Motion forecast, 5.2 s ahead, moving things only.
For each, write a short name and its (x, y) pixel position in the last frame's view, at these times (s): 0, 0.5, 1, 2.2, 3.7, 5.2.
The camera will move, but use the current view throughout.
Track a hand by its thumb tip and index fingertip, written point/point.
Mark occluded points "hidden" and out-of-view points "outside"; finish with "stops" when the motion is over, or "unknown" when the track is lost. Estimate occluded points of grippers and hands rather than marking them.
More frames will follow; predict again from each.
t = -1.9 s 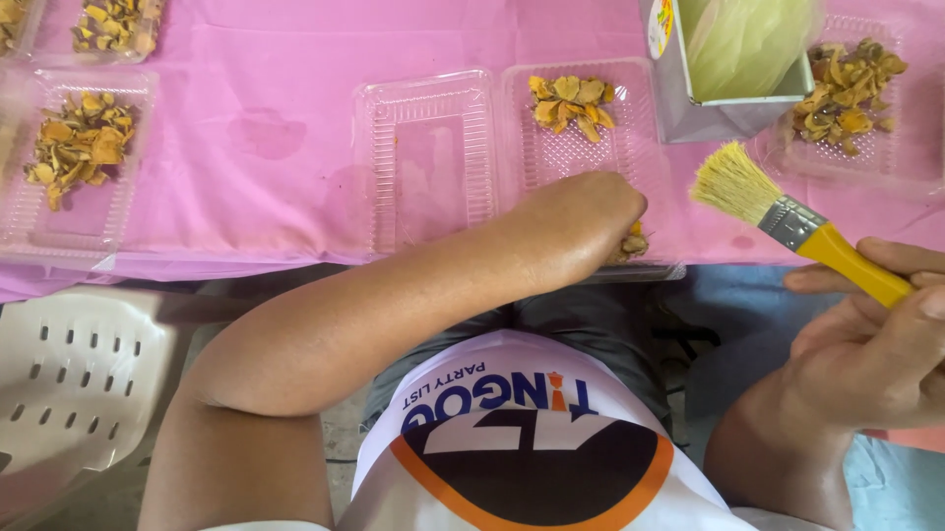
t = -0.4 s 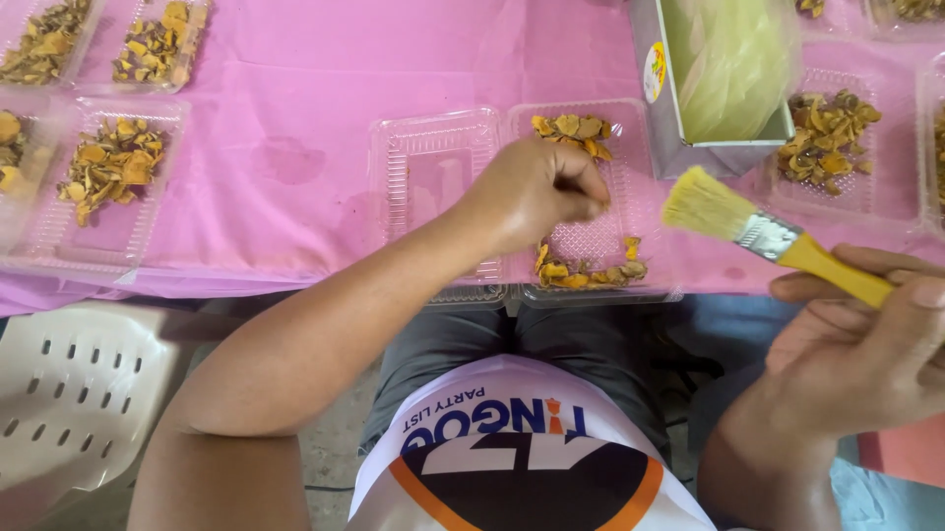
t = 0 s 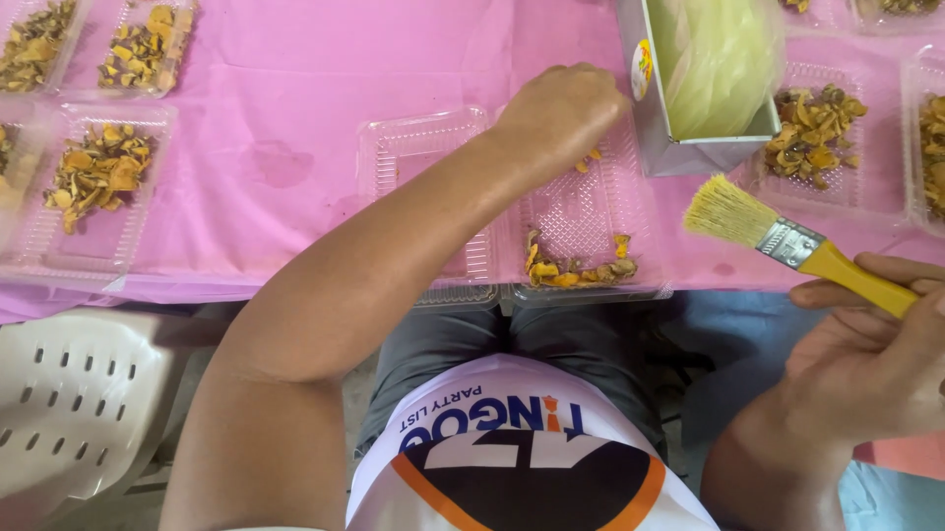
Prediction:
yellow-handled paintbrush: (821, 258) (814, 264) (819, 264) (815, 272) (779, 253) (792, 261)
left hand: (566, 128)/(583, 133) (572, 117)/(587, 125) (591, 231)/(572, 239) (594, 262)/(598, 270) (600, 211)/(614, 194) (569, 132)/(559, 145)
right hand: outside/(875, 286) (923, 300)/(868, 288) (928, 305)/(864, 281) (916, 311)/(859, 287) (884, 290)/(854, 285) (920, 285)/(878, 280)

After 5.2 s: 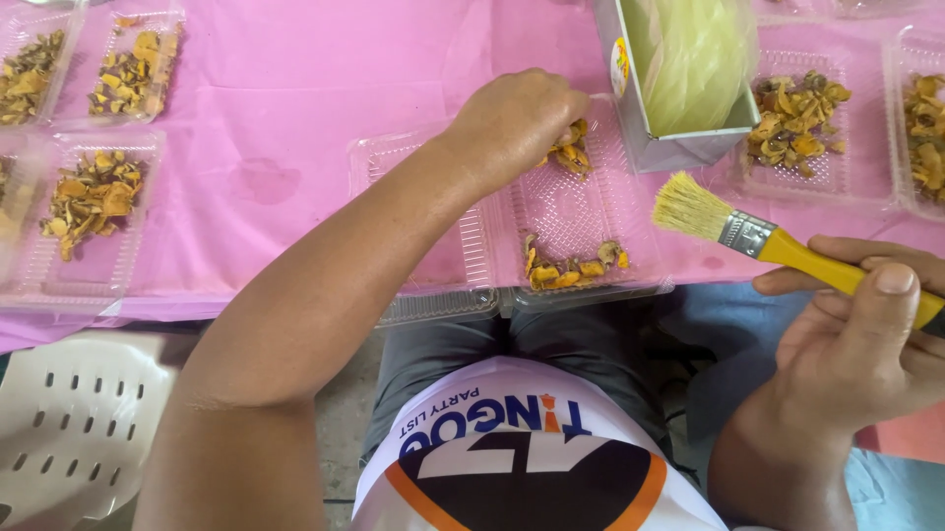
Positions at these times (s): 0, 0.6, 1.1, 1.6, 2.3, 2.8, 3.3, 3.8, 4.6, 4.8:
yellow-handled paintbrush: (780, 248) (791, 252) (723, 268) (720, 264) (807, 269) (774, 263) (763, 260) stops
dried turmeric slice: hidden hidden (578, 216) (575, 191) hidden hidden hidden hidden hidden hidden
left hand: (554, 130)/(544, 144) (578, 251)/(588, 250) (571, 220)/(589, 164) (568, 193)/(589, 148) (573, 215)/(575, 225) (576, 274)/(588, 273) (607, 266)/(579, 270) (562, 272)/(568, 276) (542, 259)/(553, 278) (549, 260)/(558, 276)
right hand: (907, 266)/(866, 264) (910, 278)/(857, 277) (796, 278)/(765, 276) (826, 264)/(809, 259) (939, 308)/(888, 292) (901, 286)/(853, 280) (884, 282)/(834, 272) (889, 286)/(853, 276) (887, 293)/(852, 281) (885, 294)/(846, 288)

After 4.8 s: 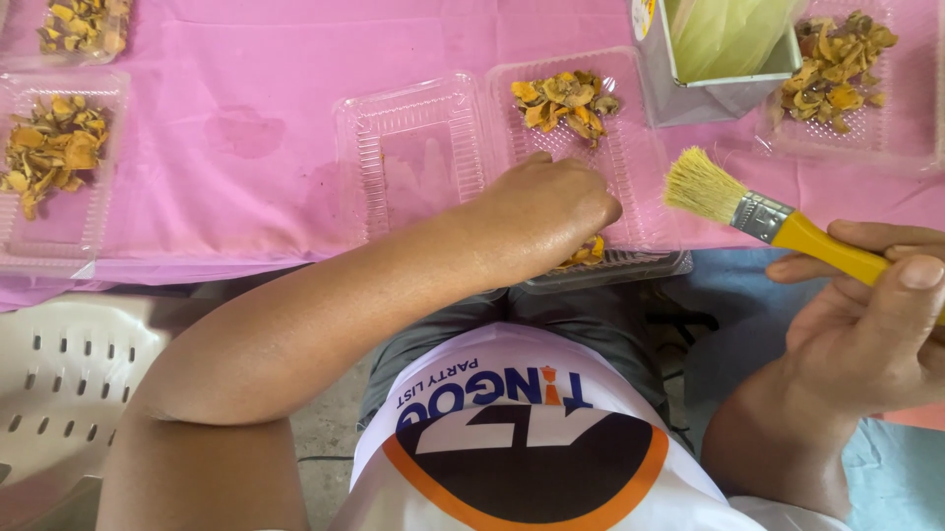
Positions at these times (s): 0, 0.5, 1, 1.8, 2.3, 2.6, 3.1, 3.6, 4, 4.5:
yellow-handled paintbrush: (794, 232) (787, 235) (788, 234) (732, 246) (745, 238) (852, 200) (829, 225) (693, 228) (698, 223) (713, 231)
dried turmeric slice: hidden hidden hidden hidden (609, 166) (636, 148) hidden hidden hidden hidden
left hand: (559, 225)/(568, 242) (570, 253)/(576, 230) (558, 222)/(579, 222) (602, 170)/(610, 149) (608, 173)/(616, 154) (627, 149)/(631, 143) (583, 93)/(583, 102) (553, 248)/(538, 258) (560, 234)/(563, 246) (542, 222)/(546, 240)
right hand: (932, 264)/(883, 257) (919, 262)/(877, 249) (921, 261)/(875, 252) (825, 252)/(814, 252) (864, 242)/(844, 255) outside outside/(905, 237) (729, 221)/(729, 225) (735, 218)/(737, 222) (752, 224)/(750, 228)

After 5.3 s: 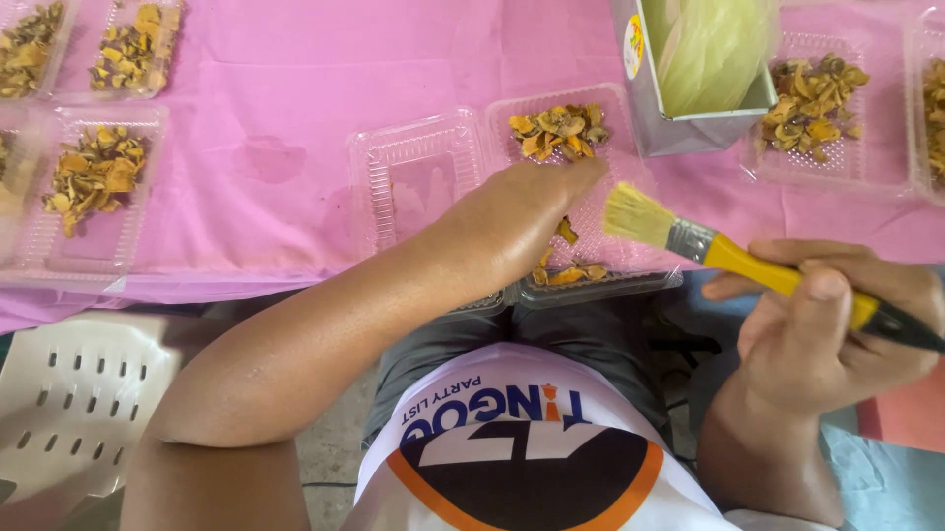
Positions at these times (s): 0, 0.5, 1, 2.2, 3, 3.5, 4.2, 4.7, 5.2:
yellow-handled paintbrush: (741, 264) (731, 247) (772, 232) (731, 242) (584, 241) (637, 209) (660, 238) (628, 267) (628, 254)
clear plastic clamshell container with dried slices: (493, 204) (493, 204) (493, 204) (493, 204) (488, 183) (475, 154) stops
dried turmeric slice: (567, 230) (584, 206) (574, 140) hidden hidden hidden hidden hidden hidden
left hand: (531, 214)/(597, 180) (570, 214)/(624, 106) (572, 125)/(604, 99) (594, 147)/(590, 150) (474, 284)/(492, 250) (495, 230)/(494, 245) (491, 210)/(505, 226) (537, 160)/(540, 154) (531, 168)/(539, 158)
right hand: (822, 263)/(807, 261) (828, 225)/(823, 232) (876, 227)/(872, 228) (802, 233)/(791, 239) (590, 280)/(570, 276) (626, 246)/(626, 240) (668, 275)/(673, 271) (677, 275)/(669, 258) (681, 263)/(670, 244)

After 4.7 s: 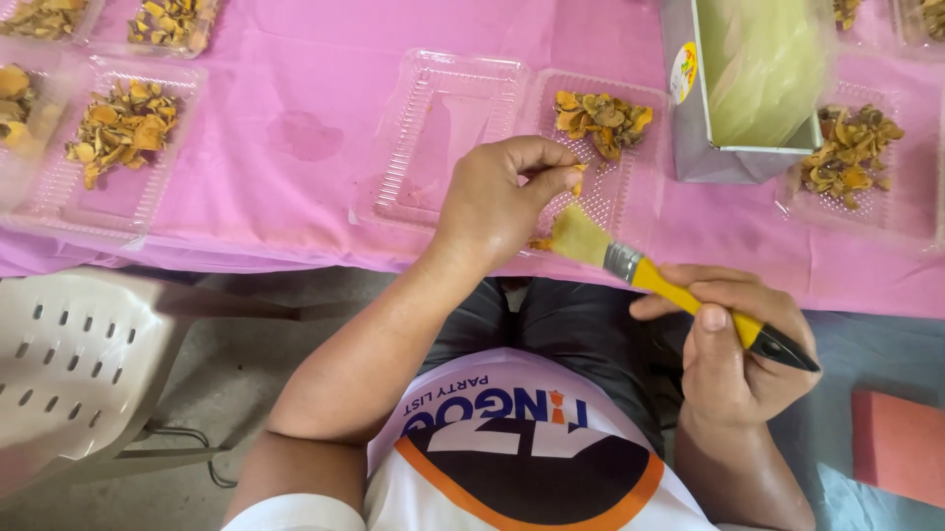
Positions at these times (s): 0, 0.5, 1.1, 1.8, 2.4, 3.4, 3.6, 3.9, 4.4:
yellow-handled paintbrush: (664, 289) (664, 277) (818, 245) (783, 253) (780, 255) (720, 275) (780, 249) (767, 262) (807, 271)
dried turmeric slice: hidden hidden hidden hidden hidden (608, 164) (614, 201) (589, 143) hidden
left hand: (580, 173)/(582, 168) (570, 180)/(578, 171) (597, 108)/(596, 126) (546, 232)/(545, 198) (534, 225)/(547, 225) (606, 171)/(608, 156) (607, 198)/(613, 185) (592, 138)/(595, 131) (523, 97)/(553, 102)
right hand: (715, 303)/(706, 286) (718, 292)/(708, 272) (886, 290)/(886, 273) (846, 291)/(847, 271) (848, 297)/(852, 281) (792, 296)/(776, 274) (857, 293)/(837, 271) (819, 286)/(810, 263) (876, 303)/(866, 283)

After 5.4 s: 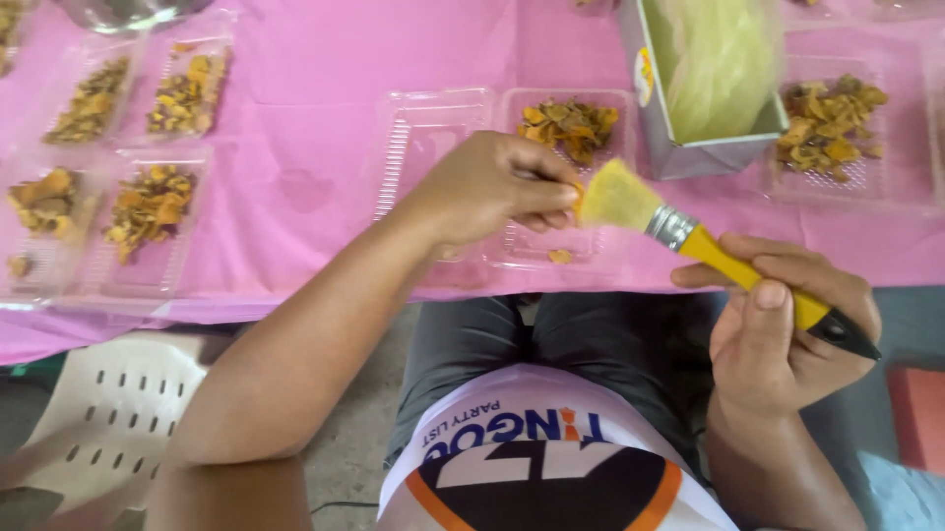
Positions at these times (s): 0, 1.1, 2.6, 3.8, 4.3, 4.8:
yellow-handled paintbrush: (712, 255) (733, 252) (782, 249) (741, 255) (779, 263) (760, 264)
clear plastic clamshell container with dried slices: (496, 178) (496, 178) (496, 178) (496, 178) (496, 178) (450, 163)
small dried turmeric bit: hidden hidden (557, 260) (582, 153) hidden hidden
left hand: (573, 198)/(582, 191) (552, 258)/(563, 273) (553, 155)/(557, 173) (585, 151)/(588, 156) (497, 77)/(511, 74) (316, 169)/(341, 114)
right hand: (769, 288)/(763, 261) (787, 269)/(789, 252) (850, 274)/(848, 256) (795, 276)/(800, 255) (844, 289)/(850, 271) (829, 289)/(831, 269)

